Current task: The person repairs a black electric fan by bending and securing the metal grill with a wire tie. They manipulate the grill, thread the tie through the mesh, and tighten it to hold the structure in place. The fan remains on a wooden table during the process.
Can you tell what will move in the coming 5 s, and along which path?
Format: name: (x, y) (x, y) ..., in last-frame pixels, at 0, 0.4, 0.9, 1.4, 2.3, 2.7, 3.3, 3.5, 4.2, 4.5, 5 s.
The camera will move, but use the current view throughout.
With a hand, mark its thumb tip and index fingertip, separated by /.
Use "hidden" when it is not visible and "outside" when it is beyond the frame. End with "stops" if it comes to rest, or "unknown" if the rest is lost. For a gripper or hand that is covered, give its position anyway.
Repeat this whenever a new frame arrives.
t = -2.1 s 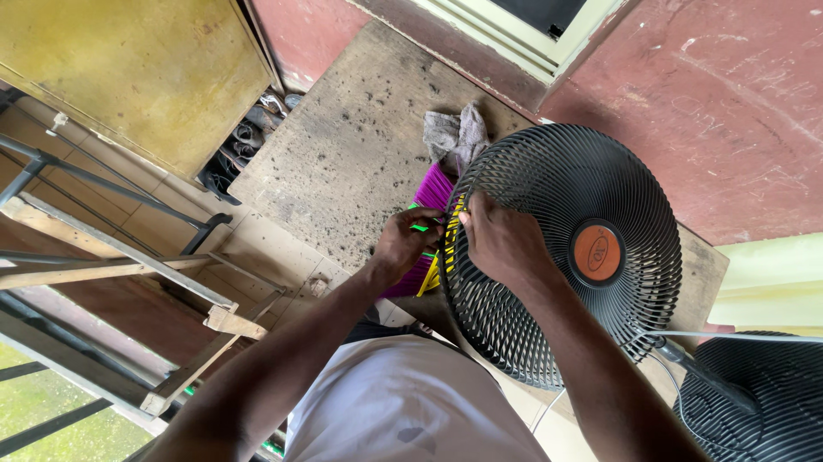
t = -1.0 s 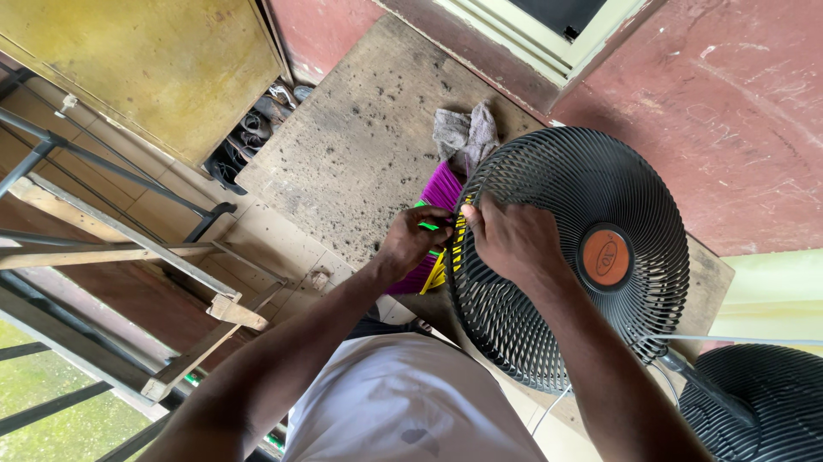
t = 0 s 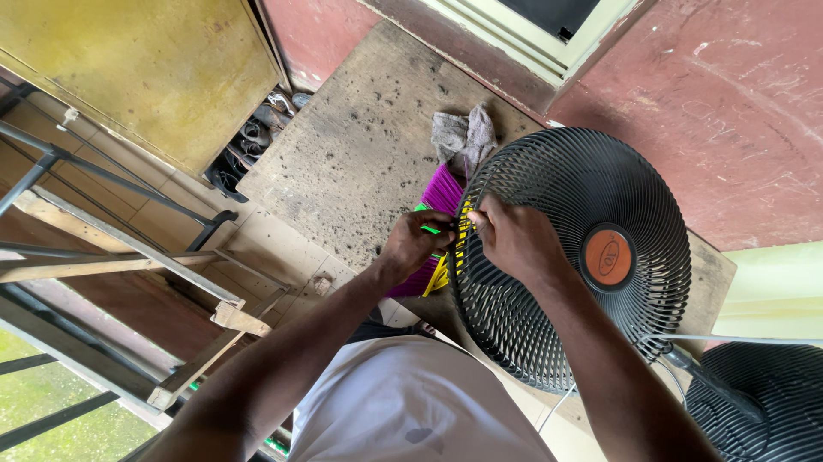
black pedestal fan with orange hub: (586, 258) (584, 255) (583, 254) (583, 255) (579, 257) (580, 255) (594, 292) (594, 292) (594, 292) (594, 292) (635, 296)
left hand: (452, 237)/(454, 223) (451, 234)/(452, 222) (448, 237)/(450, 223) (447, 239)/(448, 221) (445, 237)/(451, 226) (444, 234)/(451, 220) (457, 243)/(461, 225) (494, 276)/(504, 259) outside outside outside/(645, 457)
right hand: (473, 214)/(488, 215) (477, 213)/(491, 221) (473, 218)/(481, 212) (476, 217)/(485, 216) (471, 206)/(488, 225) (472, 217)/(479, 231) (551, 279)/(546, 289) (648, 358)/(636, 345) (627, 415)/(622, 419) (650, 422)/(659, 424) (696, 386)/(707, 372)

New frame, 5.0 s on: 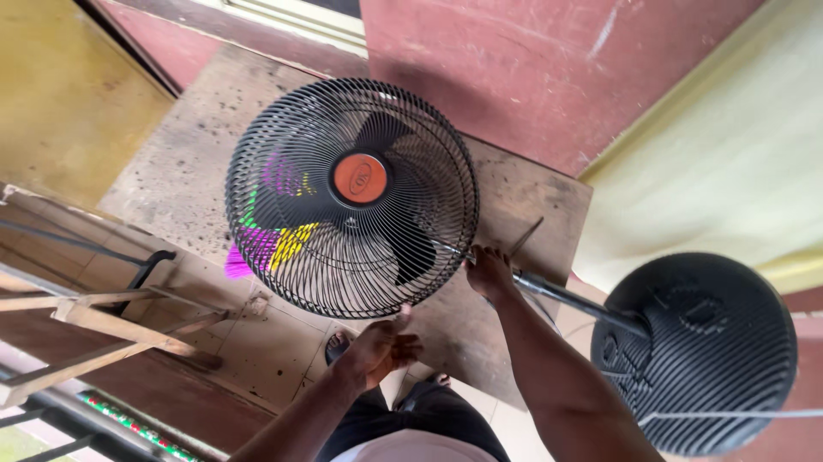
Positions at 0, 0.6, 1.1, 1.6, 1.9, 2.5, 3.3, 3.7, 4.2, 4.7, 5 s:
black pedestal fan with orange hub: (358, 193) (390, 172) (573, 126) (789, 173) outside outside outside outside outside outside outside
left hand: (406, 307)/(411, 323) (402, 277)/(396, 275) (526, 264)/(509, 236) (635, 278)/(635, 263) (675, 283)/(684, 264) (804, 323)/(795, 288) (800, 377)/(809, 341) (774, 386)/(798, 349) (745, 412)/(774, 390) (708, 415)/(736, 394) (705, 411)/(716, 394)
right hand: (465, 260)/(473, 247) (490, 254)/(491, 251) (595, 278)/(596, 267) (681, 329)/(689, 322) (738, 341)/(751, 338) outside outside/(807, 460) outside outside outside outside

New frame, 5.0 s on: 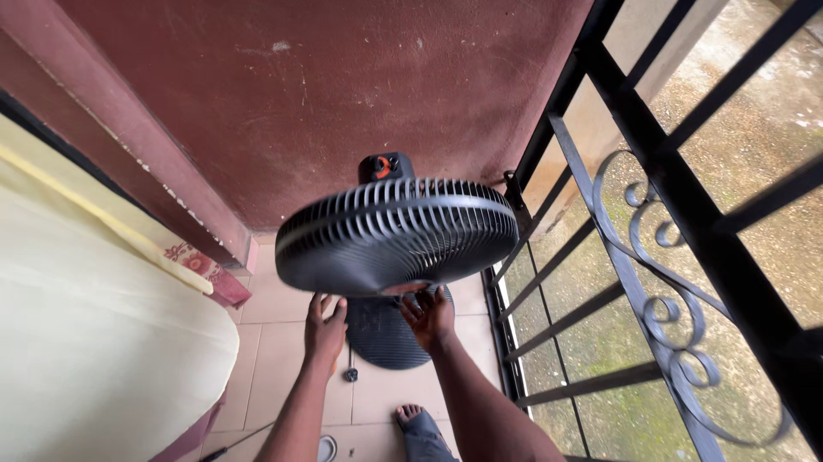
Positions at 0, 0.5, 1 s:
black pedestal fan with orange hub: (399, 250) (399, 277) (399, 277)
left hand: (342, 303)/(323, 290) (379, 424)/(371, 405) outside
right hand: (442, 287)/(420, 286) (496, 370)/(465, 374) outside

